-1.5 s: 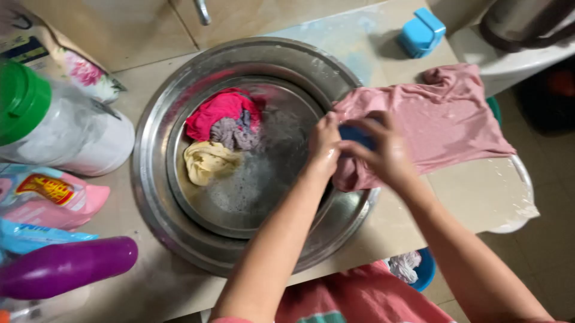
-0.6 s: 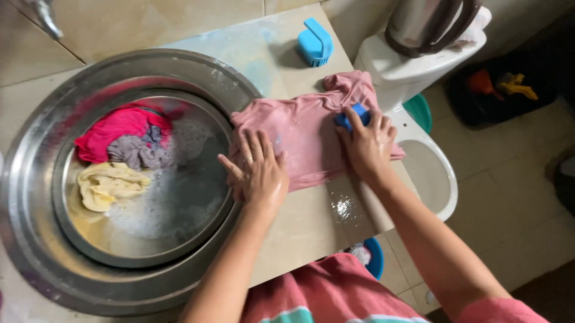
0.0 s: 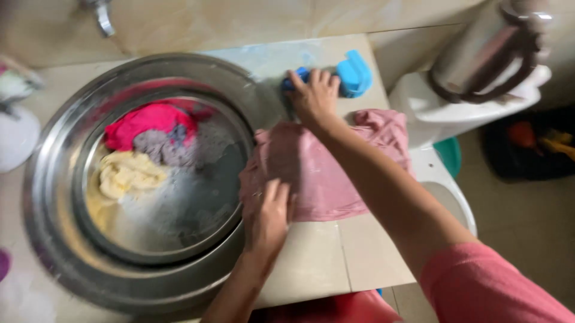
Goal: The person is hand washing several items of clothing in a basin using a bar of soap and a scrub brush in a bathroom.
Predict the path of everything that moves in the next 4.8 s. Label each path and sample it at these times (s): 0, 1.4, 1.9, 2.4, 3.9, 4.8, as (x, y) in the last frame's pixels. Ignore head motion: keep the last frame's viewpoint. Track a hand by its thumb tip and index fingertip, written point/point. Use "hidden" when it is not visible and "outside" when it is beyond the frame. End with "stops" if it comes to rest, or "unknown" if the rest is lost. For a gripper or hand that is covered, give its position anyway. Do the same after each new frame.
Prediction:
pink long-sleeved shirt: (319, 170) (328, 167) (333, 171) (333, 168) (345, 174) (335, 185)
blue bar of soap: (296, 80) (305, 90) stops
light blue scrub brush: (355, 75) (316, 181) (285, 218) (271, 184) (320, 202) (268, 223)
left hand: (293, 202)/(287, 182) (269, 236)/(264, 232) (270, 238)/(264, 236) (262, 242)/(258, 235) (270, 245)/(250, 213) (259, 253)/(243, 218)
right hand: (288, 93)/(289, 71) (366, 170)/(371, 170) (309, 221)/(285, 202) (299, 192)/(299, 187) (321, 209)/(321, 201) (292, 229)/(287, 213)

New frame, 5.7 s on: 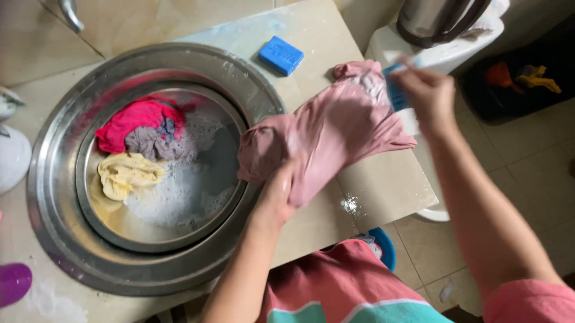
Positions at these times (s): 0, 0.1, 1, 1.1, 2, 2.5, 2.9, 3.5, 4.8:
pink long-sleeved shirt: (328, 135) (321, 139) (327, 140) (338, 134) (245, 163) (232, 116) (249, 157) (253, 149) (300, 95)
light blue scrub brush: (400, 83) (361, 97) (416, 95) (432, 100) (354, 55) (324, 94) stops
left hand: (287, 155)/(303, 159) (295, 173)/(284, 188) (242, 140)/(270, 134) (287, 138)/(295, 141) (187, 180)/(194, 151) (211, 118)/(216, 74) (174, 134)/(181, 129) (293, 156)/(297, 137) (127, 79)/(139, 70)
right hand: (401, 73)/(397, 71) (367, 112)/(360, 110) (407, 91)/(411, 77) (425, 96)/(426, 80) (350, 76)/(341, 69) (296, 175)/(297, 165) (357, 121)/(328, 122) (185, 190)/(182, 174) (388, 7)/(388, 19)

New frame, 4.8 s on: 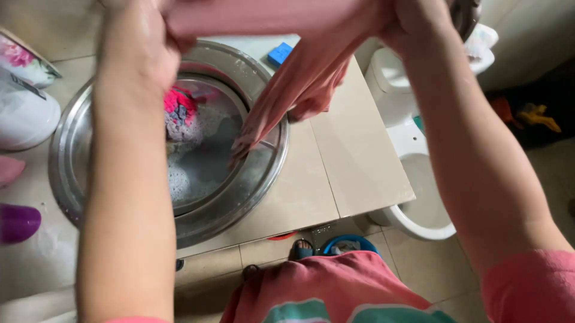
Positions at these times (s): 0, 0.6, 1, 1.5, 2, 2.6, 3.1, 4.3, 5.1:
pink long-sleeved shirt: (310, 49) (349, 125) (339, 120) (336, 114) (332, 114) (338, 115) (347, 117) (334, 120) (344, 115)
light blue scrub brush: (329, 71) (329, 71) (314, 70) (303, 36) (290, 40) (299, 173) (317, 172) (372, 133) (425, 84)
left hand: (194, 3)/outside (312, 181)/(302, 184) (300, 169)/(287, 173) (295, 179)/(289, 162) (290, 184)/(283, 158) (295, 203)/(277, 169) (300, 216)/(278, 174) (289, 218)/(278, 178) (382, 146)/(384, 134)
right hand: outside/(383, 5) (345, 97)/(347, 84) (310, 71)/(316, 52) (303, 37)/(299, 27) (303, 66)/(274, 41) (319, 168)/(308, 152) (335, 185)/(328, 162) (356, 157)/(357, 143) (408, 102)/(404, 83)

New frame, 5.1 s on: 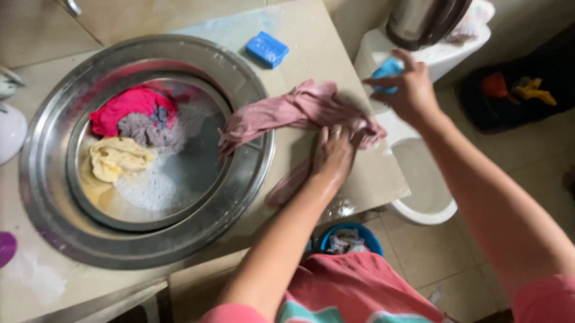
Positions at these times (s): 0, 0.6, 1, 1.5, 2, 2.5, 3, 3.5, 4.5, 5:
pink long-sleeved shirt: (310, 112) (215, 83) (152, 50) (291, 136) (291, 128) (280, 131) (289, 141) (286, 145) (254, 138) (223, 108)
light blue scrub brush: (388, 75) (304, 70) outside (367, 68) (259, 36) (304, 135) (341, 104) (308, 83) (284, 98) (291, 93)
left hand: (352, 143)/(353, 129) (132, 18)/(148, 19) outside (274, 207)/(274, 201) (274, 199)/(273, 187) (274, 209)/(275, 208) (276, 220)/(275, 217) (278, 217)/(276, 218) (278, 160)/(283, 146) (187, 82)/(214, 70)
right hand: (374, 94)/(368, 74) (289, 95)/(293, 83) outside (356, 103)/(352, 76) (278, 63)/(249, 44) (322, 120)/(321, 104) (341, 127)/(336, 110) (303, 107)/(296, 88) (280, 141)/(280, 128) (272, 143)/(273, 114)

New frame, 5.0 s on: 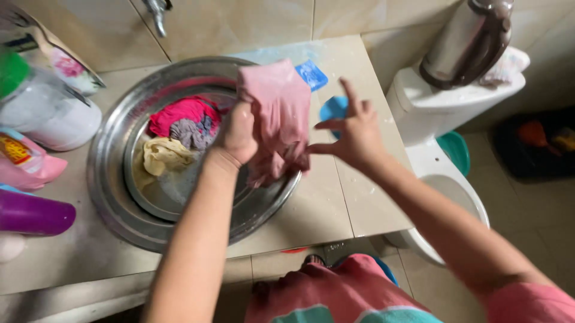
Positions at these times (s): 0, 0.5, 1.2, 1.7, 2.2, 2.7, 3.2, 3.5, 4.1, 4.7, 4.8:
pink long-sleeved shirt: (279, 117) (251, 87) (290, 157) (290, 160) (291, 146) (283, 155) (286, 155) (294, 160) (259, 128) (171, 112) (177, 89)
light blue scrub brush: (335, 112) (373, 67) (330, 159) (351, 132) (404, 126) (324, 155) (319, 172) (380, 106) (371, 104) stops
left hand: (256, 93)/(277, 86) (203, 25)/(245, 38) (298, 186)/(291, 186) (298, 188)/(290, 196) (305, 157)/(282, 121) (303, 180)/(286, 155) (304, 188)/(289, 162) (308, 189)/(292, 158) (242, 125)/(232, 107) (173, 115)/(176, 96) (162, 114)/(182, 108)
right hand: (313, 153)/(317, 128) (348, 102)/(356, 93) (337, 174)/(331, 161) (356, 146)/(354, 134) (393, 134)/(393, 126) (341, 165)/(334, 151) (337, 180)/(336, 164) (367, 119)/(368, 103) (269, 103)/(254, 103) (170, 79)/(175, 72) (170, 43)/(169, 48)

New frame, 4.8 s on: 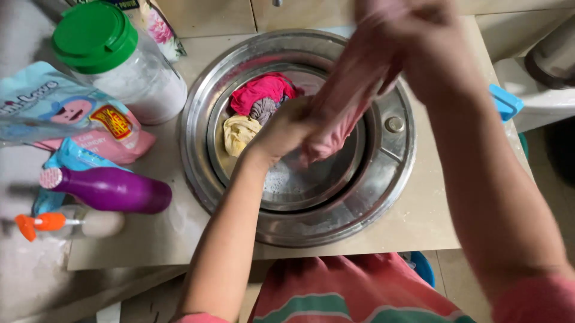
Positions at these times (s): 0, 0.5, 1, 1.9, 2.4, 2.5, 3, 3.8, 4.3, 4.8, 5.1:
pink long-sleeved shirt: (350, 90) (293, 159) (314, 84) (418, 136) (416, 150) (418, 151) (411, 148) (417, 158) (453, 125) (371, 89) (440, 113)
light blue scrub brush: (505, 102) (505, 102) (505, 102) (505, 102) (472, 97) (465, 82) (422, 54) (479, 129) (421, 86) (417, 71) outside
left hand: (328, 118)/(329, 108) (299, 129)/(310, 141) (317, 71)/(318, 28) (433, 135)/(424, 102) (433, 184)/(417, 167) (432, 185)/(411, 167) (432, 190)/(428, 190) (421, 195)/(416, 198) (463, 120)/(432, 76) (428, 49)/(433, 43) (441, 98)/(462, 96)
right hand: (372, 36)/(363, 41) (277, 89)/(286, 90) (323, 152)/(323, 122) outside/(568, 124) (479, 113)/(476, 75) (469, 95)/(464, 68) (431, 79)/(427, 62) (486, 150)/(487, 136) (435, 124)/(428, 97) (428, 106)/(424, 91) outside

